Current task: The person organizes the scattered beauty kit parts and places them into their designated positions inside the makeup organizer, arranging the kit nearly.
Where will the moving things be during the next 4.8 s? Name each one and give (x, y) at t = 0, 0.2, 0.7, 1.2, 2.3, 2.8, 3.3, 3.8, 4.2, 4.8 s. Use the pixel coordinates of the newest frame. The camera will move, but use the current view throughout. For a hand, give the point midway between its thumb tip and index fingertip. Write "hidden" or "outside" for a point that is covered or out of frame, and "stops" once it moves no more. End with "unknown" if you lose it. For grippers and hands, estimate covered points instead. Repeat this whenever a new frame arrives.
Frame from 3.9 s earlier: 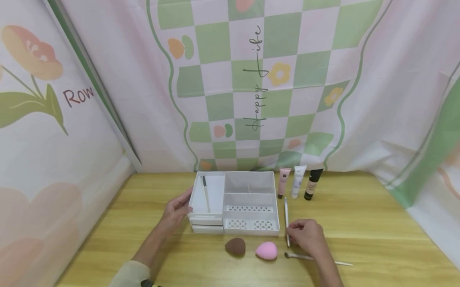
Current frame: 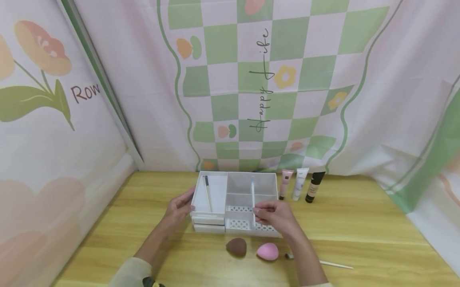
slim white makeup brush: (254, 204) (248, 202) (234, 195) (224, 191) (215, 192) stops
right hand: (264, 210) (258, 208) (245, 202) (234, 198) (226, 196) stops

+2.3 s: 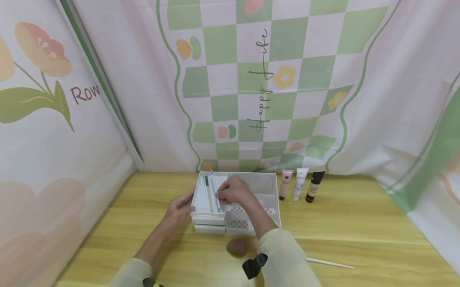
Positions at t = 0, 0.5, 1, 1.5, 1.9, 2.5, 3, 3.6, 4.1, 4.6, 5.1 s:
right hand: (226, 196) (224, 198) (224, 198) (224, 199) (224, 198) (225, 197) (231, 196) (252, 199) (279, 208) (304, 221) (316, 238)

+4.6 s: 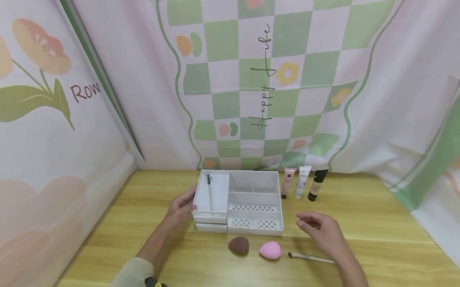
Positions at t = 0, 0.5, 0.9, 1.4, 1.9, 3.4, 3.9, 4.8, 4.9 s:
cream makeup brush with dark bristles: (321, 260) (321, 260) (321, 260) (321, 258) (319, 256) (308, 228) (290, 212) (263, 200) (261, 199)
right hand: (306, 220) (319, 237) (322, 251) (323, 259) (321, 258) (311, 229) (295, 213) (267, 201) (265, 200)

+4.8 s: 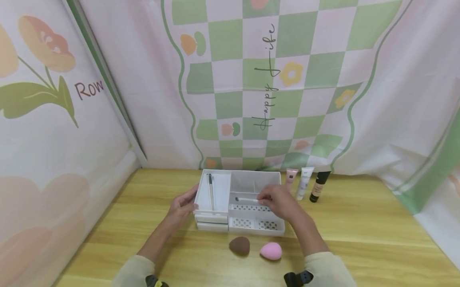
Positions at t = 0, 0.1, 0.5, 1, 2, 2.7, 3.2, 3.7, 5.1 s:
cream makeup brush with dark bristles: (264, 201) (263, 200) (259, 200) (258, 199) (257, 198) (256, 204) (255, 206) (255, 207) (252, 209)
right hand: (268, 202) (266, 201) (262, 200) (261, 198) (261, 198) (261, 204) (261, 207) (261, 207) (256, 231)

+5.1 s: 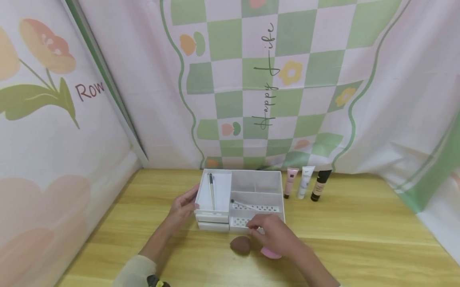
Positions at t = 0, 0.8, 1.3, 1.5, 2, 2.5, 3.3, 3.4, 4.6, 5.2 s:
brown makeup sponge: (241, 246) (241, 244) (241, 240) (242, 233) (244, 216) (244, 219) stops
right hand: (257, 231) (252, 246) (252, 242) (255, 235) (257, 217) (255, 221) (255, 221) (255, 221) (283, 248) (284, 254)

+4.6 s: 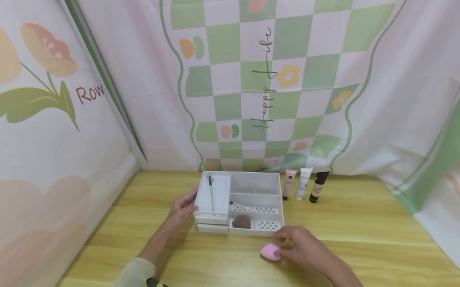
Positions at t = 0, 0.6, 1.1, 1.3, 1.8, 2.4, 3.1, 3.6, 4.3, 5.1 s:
pink makeup sponge: (271, 252) (272, 252) (271, 248) (270, 240) (267, 226) stops
right hand: (282, 249) (283, 255) (282, 249) (282, 241) (277, 226) (276, 224) (278, 227) (277, 224) (305, 204) (343, 169)

